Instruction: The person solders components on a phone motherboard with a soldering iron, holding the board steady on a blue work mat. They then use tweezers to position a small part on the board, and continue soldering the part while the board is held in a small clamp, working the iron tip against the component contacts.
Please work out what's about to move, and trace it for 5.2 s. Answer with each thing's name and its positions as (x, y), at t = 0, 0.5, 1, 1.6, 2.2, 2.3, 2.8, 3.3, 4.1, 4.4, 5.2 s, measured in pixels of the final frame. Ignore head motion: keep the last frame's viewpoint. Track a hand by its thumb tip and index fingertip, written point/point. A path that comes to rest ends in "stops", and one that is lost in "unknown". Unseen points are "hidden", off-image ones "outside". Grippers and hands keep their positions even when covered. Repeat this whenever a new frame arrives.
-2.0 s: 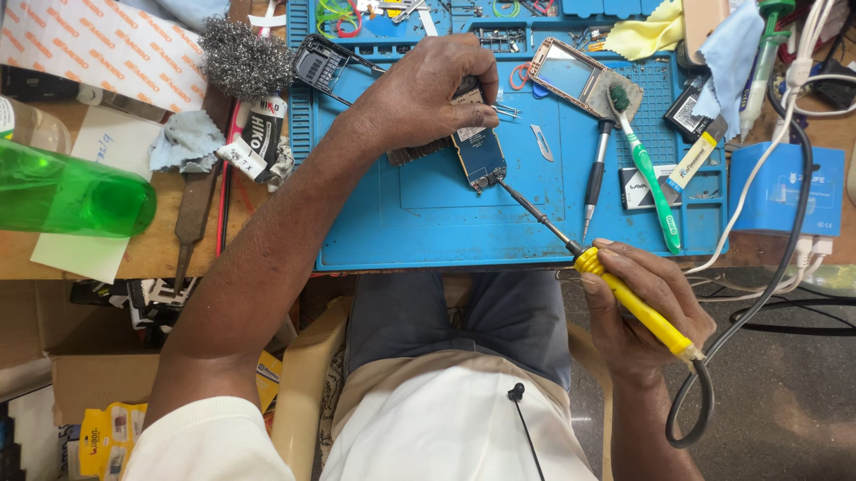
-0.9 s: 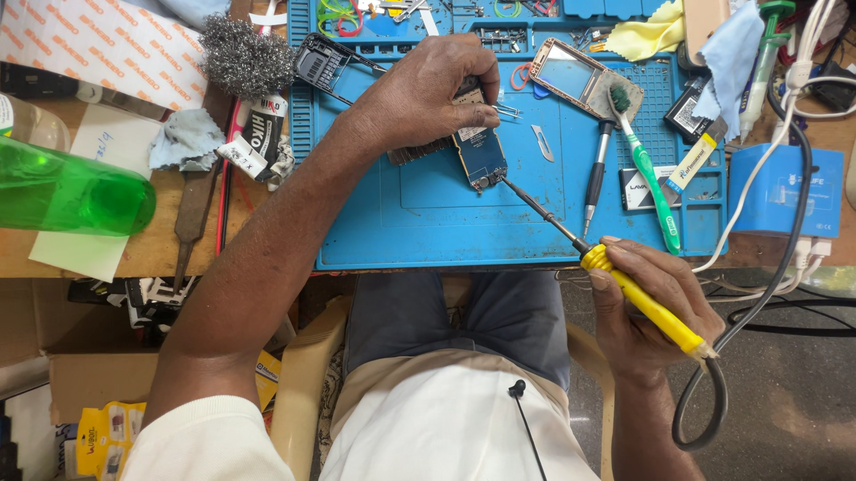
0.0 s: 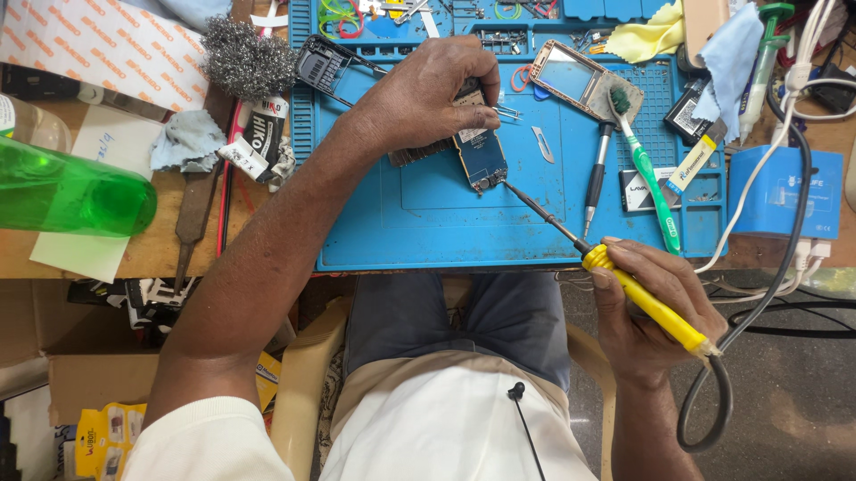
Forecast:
yellow-handled soldering iron: (617, 274) (620, 247) (619, 269) (563, 247) (546, 270) (531, 307) (475, 291) (395, 199) (359, 379) (347, 363) (410, 309)
blue phone motherboard: (476, 140) (477, 119) (470, 136) (435, 120) (417, 138) (406, 163) (365, 150) (308, 84) (279, 211) (270, 202) (325, 172)
left hand: (499, 123)/(484, 105) (499, 102)/(481, 81) (493, 120)/(476, 98) (453, 100)/(436, 80) (439, 123)/(421, 102) (432, 149)/(414, 127) (377, 130)/(359, 108) (330, 63)/(312, 41) (301, 200)/(283, 179) (290, 189)/(273, 167) (334, 158)/(317, 138)
right hand: (600, 264)/(617, 254) (600, 243)/(617, 235) (596, 257)/(616, 244) (536, 235)/(554, 225) (525, 262)/(544, 249) (514, 297)/(533, 284) (440, 266)/(459, 258) (382, 187)/(399, 173) (345, 367)/(363, 354) (332, 345)/(349, 335) (371, 293)/(387, 281)

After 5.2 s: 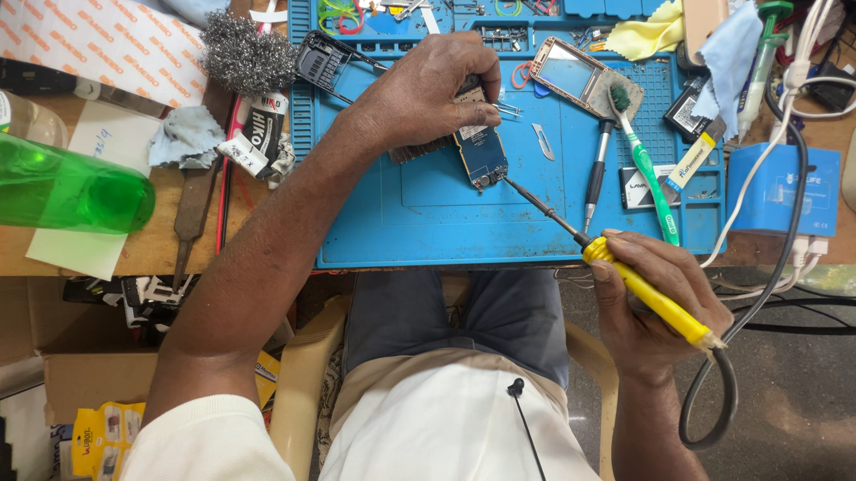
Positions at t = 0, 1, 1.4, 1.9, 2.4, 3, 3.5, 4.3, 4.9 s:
yellow-handled soldering iron: (618, 266) (719, 269) (738, 278) (732, 322) (733, 307) (754, 268) (756, 264) (724, 244) (719, 249)
blue phone motherboard: (476, 138) (534, 178) (552, 181) (554, 213) (560, 202) (556, 198) (571, 195) (555, 182) (554, 182)
left hand: (490, 122)/(472, 102) (543, 182)/(549, 154) (531, 194)/(577, 173) (529, 219)/(576, 207) (541, 216)/(571, 194) (542, 215)/(564, 180) (556, 211)/(580, 174) (541, 200)/(562, 162) (541, 198)/(563, 160)
right hand: (567, 252)/(586, 240) (719, 267)/(727, 259) (740, 284)/(755, 277) (740, 320)/(747, 310) (736, 301)/(741, 294) (745, 261)/(753, 259) (740, 251)/(751, 244) (708, 232)/(718, 225) (709, 235)/(715, 230)

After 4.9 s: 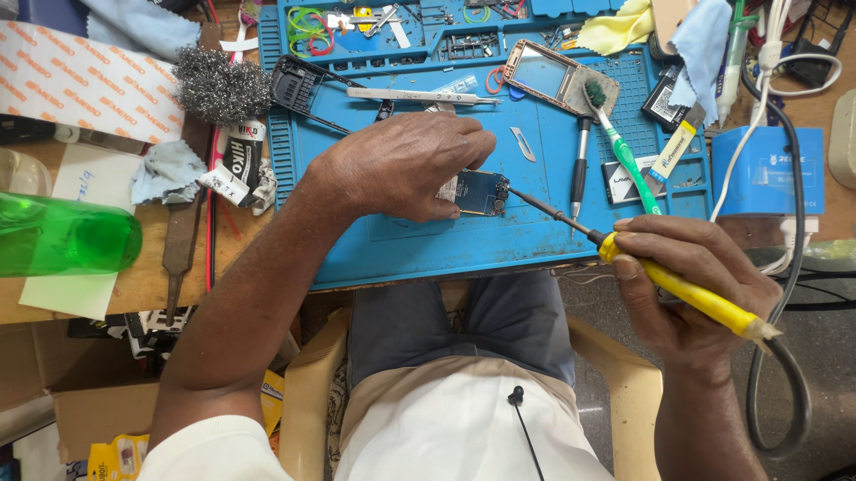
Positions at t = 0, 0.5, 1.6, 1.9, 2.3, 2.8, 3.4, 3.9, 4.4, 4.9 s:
yellow-handled soldering iron: (635, 262) (642, 265) (629, 257) (633, 248) (631, 248) (641, 244) (639, 236) (650, 240) stops
blue phone motherboard: (459, 190) (465, 194) (454, 189) (453, 180) (455, 181) (461, 177) (463, 171) (470, 172) stops
left hand: (450, 209)/(463, 164) (455, 212)/(469, 170) (444, 209)/(457, 167) (442, 200)/(456, 157) (444, 201)/(458, 158) (451, 198)/(466, 154) (453, 194)/(470, 149) (460, 193)/(476, 149) stops
right hand: (623, 245)/(629, 239) (628, 249)/(638, 240) (613, 242)/(624, 233) (618, 233)/(628, 227) (617, 236)/(626, 227) (628, 229)/(638, 223) (627, 219)/(637, 211) (641, 227)/(651, 221) stops

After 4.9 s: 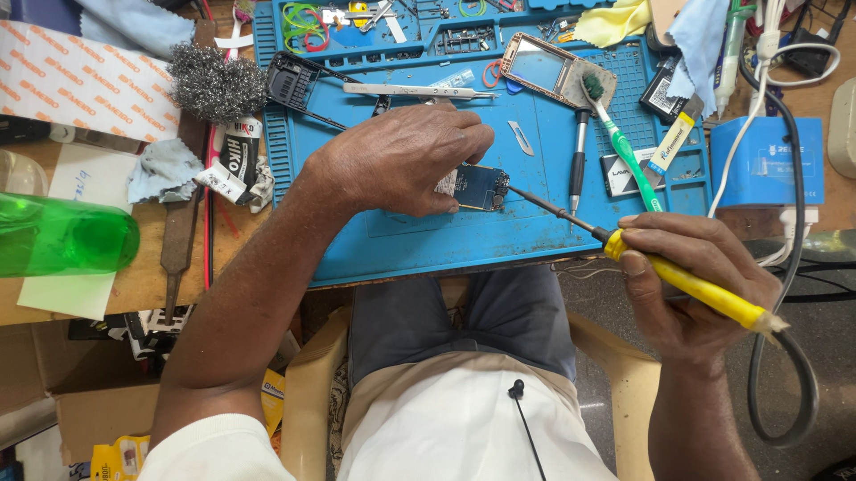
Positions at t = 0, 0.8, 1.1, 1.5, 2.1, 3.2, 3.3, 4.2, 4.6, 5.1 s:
yellow-handled soldering iron: (641, 258) (642, 267) (653, 270) (653, 271) (664, 267) (666, 271) (664, 271) (663, 265) (667, 266) (665, 272)
blue phone motherboard: (459, 184) (463, 193) (466, 196) (468, 195) stops
left hand: (447, 205)/(461, 161) (452, 212)/(465, 169) (454, 214)/(466, 170) (457, 216)/(470, 172) stops
right hand: (630, 244)/(638, 233) (632, 252)/(638, 243) (642, 254)/(648, 248) (643, 258)/(649, 249) (650, 250)/(660, 244) (655, 256)/(665, 250) (653, 258)/(662, 251) (651, 252)/(658, 241) (651, 254)/(662, 245) (653, 256)/(662, 250)

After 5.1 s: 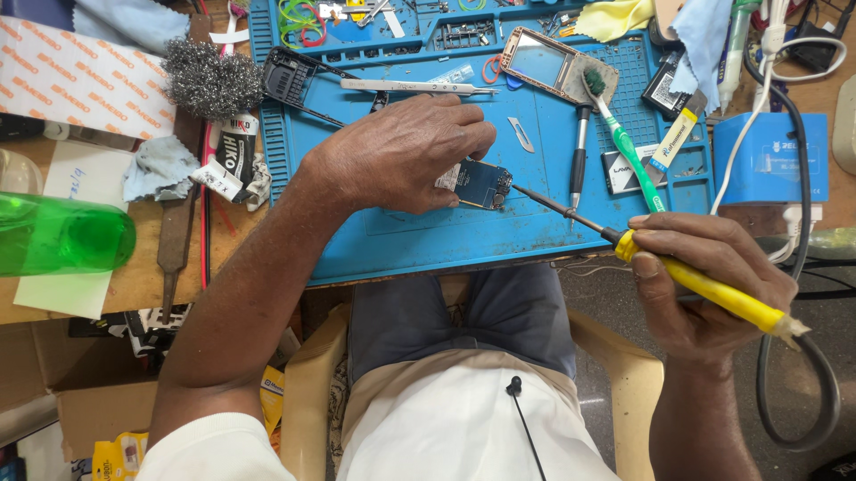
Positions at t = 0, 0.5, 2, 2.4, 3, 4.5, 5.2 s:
blue phone motherboard: (461, 179) (459, 183) (494, 269) stops
silver tweezers: (417, 87) (417, 87) (417, 87) (417, 87) (417, 87) (417, 87) (445, 137)
left hand: (450, 202)/(464, 159) (446, 206)/(459, 164) (474, 179)/(513, 165) (471, 193)/(501, 149) (489, 322)/(514, 220) (400, 199)/(400, 154) (445, 154)/(462, 138)

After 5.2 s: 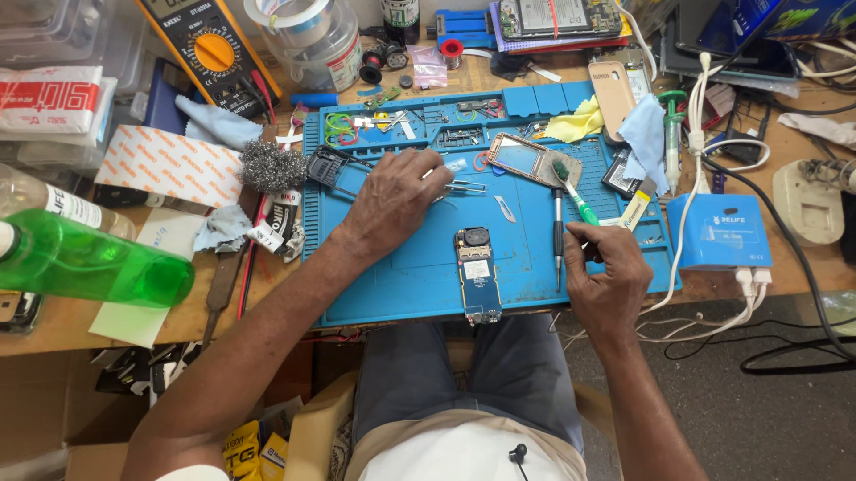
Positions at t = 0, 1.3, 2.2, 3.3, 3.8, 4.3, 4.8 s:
rusty flat metal file: (229, 263) (229, 263) (238, 260) (349, 306) (422, 293) stops
silver tweezers: (444, 187) (427, 186) (424, 223) stops
left hand: (434, 185)/(447, 173) (439, 193)/(446, 184) (231, 316)/(221, 295) (259, 391)/(275, 383) (366, 308)/(365, 291) (360, 312)/(355, 285) (464, 337)/(468, 322)
right hand: (566, 236)/(573, 223) (499, 216)/(499, 203) (575, 246)/(576, 231) (560, 284)/(570, 247) (546, 297)/(537, 270) (529, 296)/(516, 273) (530, 298)/(519, 279)

